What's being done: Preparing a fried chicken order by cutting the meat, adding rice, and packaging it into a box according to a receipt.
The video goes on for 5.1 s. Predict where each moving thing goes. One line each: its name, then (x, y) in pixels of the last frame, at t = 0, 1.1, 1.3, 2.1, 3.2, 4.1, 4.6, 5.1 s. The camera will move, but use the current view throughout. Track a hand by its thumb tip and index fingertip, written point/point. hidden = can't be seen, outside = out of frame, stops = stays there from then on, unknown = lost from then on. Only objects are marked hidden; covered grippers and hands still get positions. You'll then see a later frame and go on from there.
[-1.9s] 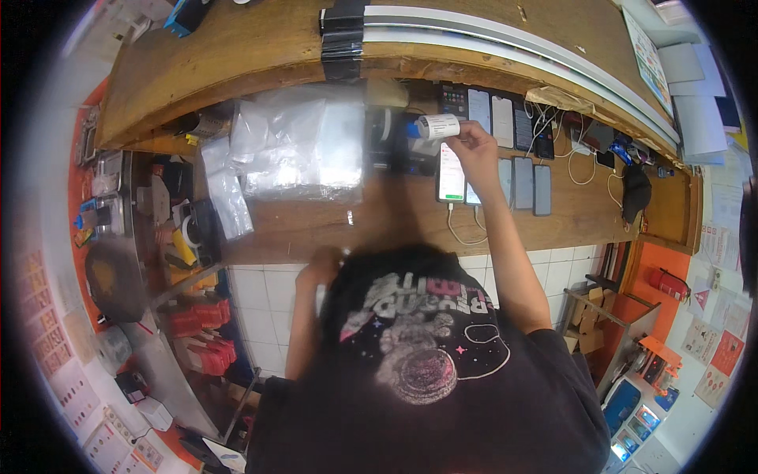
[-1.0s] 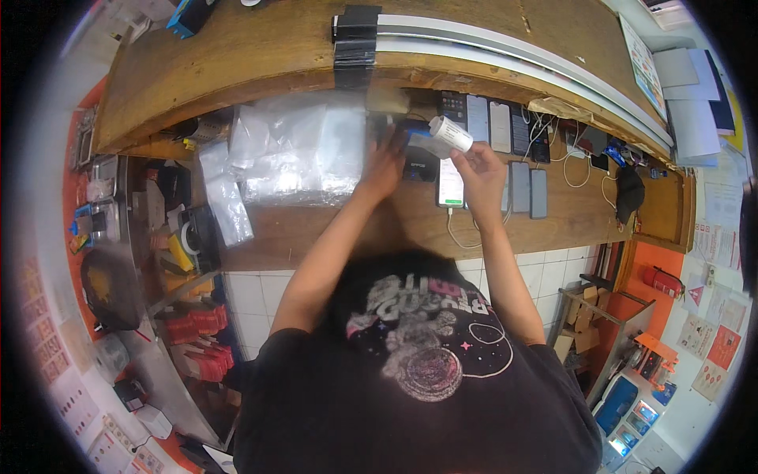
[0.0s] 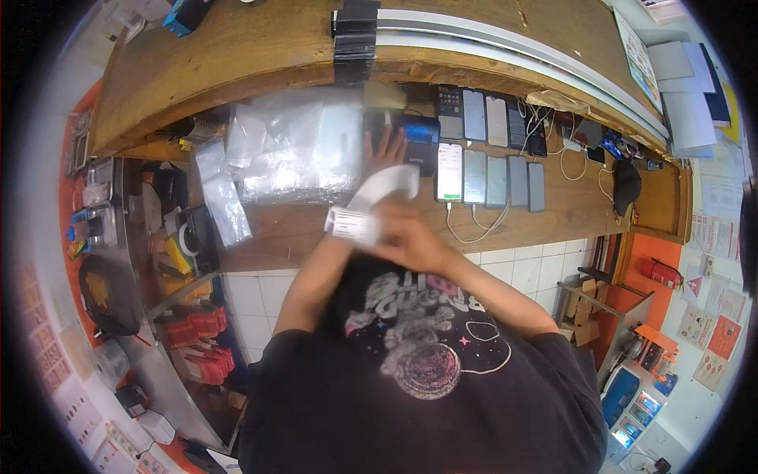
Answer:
long printed receipt with QR code: (356, 219) (467, 192) (475, 202) (510, 224) (552, 246) (585, 238) (595, 235) (590, 226)
left hand: (402, 168)/(406, 142) (413, 249)/(415, 215) (412, 258)/(415, 225) (422, 269)/(427, 243) (462, 288)/(467, 269) (501, 287)/(503, 272) (518, 281)/(518, 269) (524, 275)/(521, 266)
right hand: (371, 243)/(362, 226) (504, 174)/(512, 138) (525, 177)/(535, 140) (575, 206)/(585, 173) (609, 235)/(619, 213) (634, 226)/(642, 204) (639, 223)/(646, 205) (630, 204)/(636, 187)

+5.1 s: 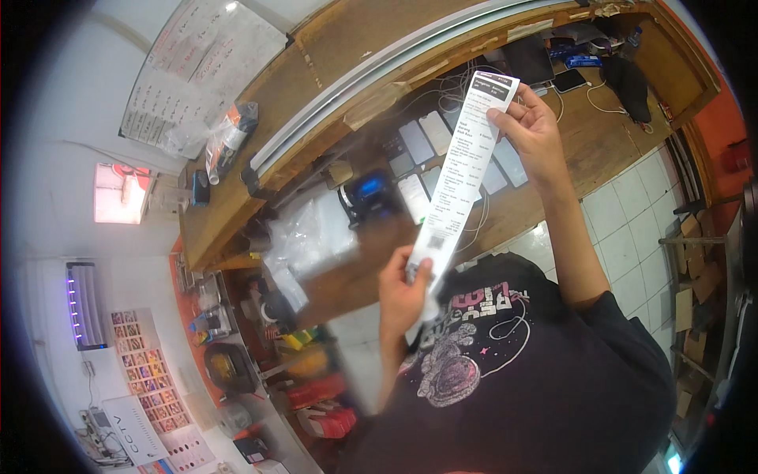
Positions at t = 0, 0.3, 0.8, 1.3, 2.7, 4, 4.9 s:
long printed receipt with QR code: (462, 175) (456, 174) (462, 178) (486, 168) (411, 252) (358, 167) (360, 165)
left hand: (430, 261)/(427, 253) (424, 261)/(423, 254) (430, 262)/(428, 255) (437, 257)/(437, 247) (393, 249)/(398, 243) (396, 227)/(409, 228) (395, 219)/(410, 219)
right hand: (491, 112)/(491, 89) (485, 108)/(487, 85) (493, 113)/(495, 79) (522, 113)/(522, 83) (413, 240)/(410, 230) (347, 120)/(333, 113) (345, 119)/(333, 111)

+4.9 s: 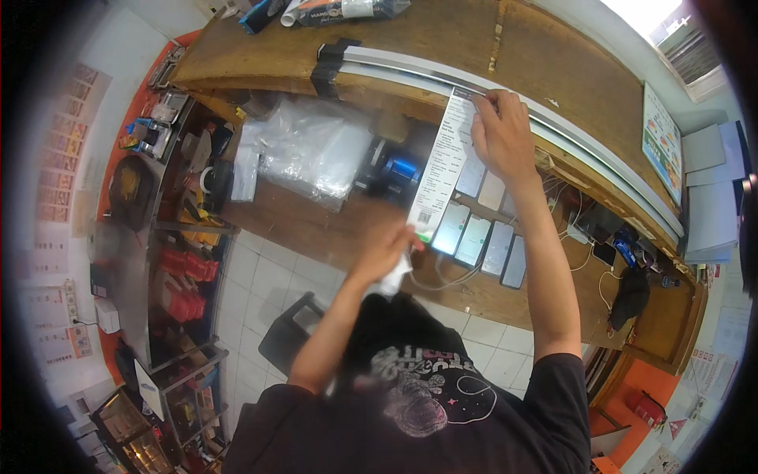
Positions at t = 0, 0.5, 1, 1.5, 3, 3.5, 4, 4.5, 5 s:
long printed receipt with QR code: (442, 166) (464, 114) (464, 114) hidden hidden hidden hidden hidden hidden
short printed order slip: (392, 276) (382, 282) (235, 366) (226, 470) (179, 473) (168, 468) (146, 467) (131, 459) (122, 450)
left hand: (411, 228)/(421, 238) (388, 264)/(384, 242) (240, 374)/(224, 376) (258, 473)/outside outside (183, 471)/(178, 471) (162, 471)/(158, 470) (145, 461)/(142, 461) (135, 453)/(132, 452)
right hand: (479, 120)/(479, 102) (472, 137)/(474, 116) (244, 365)/(242, 356) (205, 466)/(202, 462) (166, 470)/(167, 468) (154, 464)/(155, 463) (135, 462)/(135, 461) (122, 457)/(118, 454) (115, 448)/(113, 448)

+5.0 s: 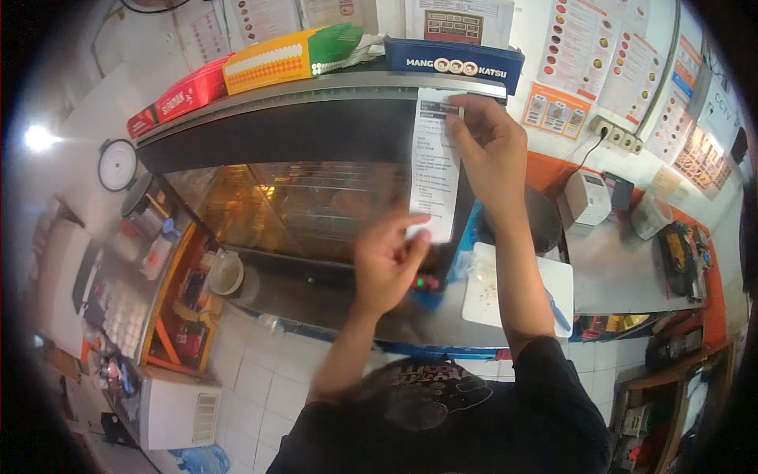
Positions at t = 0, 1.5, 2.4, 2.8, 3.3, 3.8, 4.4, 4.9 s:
short printed order slip: (436, 165) (429, 152) (432, 156) (431, 156) (431, 156) (444, 156) (461, 142) (437, 150)
left hand: (426, 240)/(425, 222) (429, 250)/(425, 214) (431, 282)/(424, 226) (428, 281)/(420, 223) (429, 282)/(423, 226) (444, 276)/(433, 214) (452, 258)/(439, 197) (439, 273)/(431, 211)
right hand: (456, 122)/(453, 107) (459, 131)/(449, 96) (475, 143)/(451, 101) (469, 137)/(451, 101) (468, 137)/(449, 102) (498, 145)/(473, 99) (516, 129)/(494, 86) (487, 142)/(459, 99)

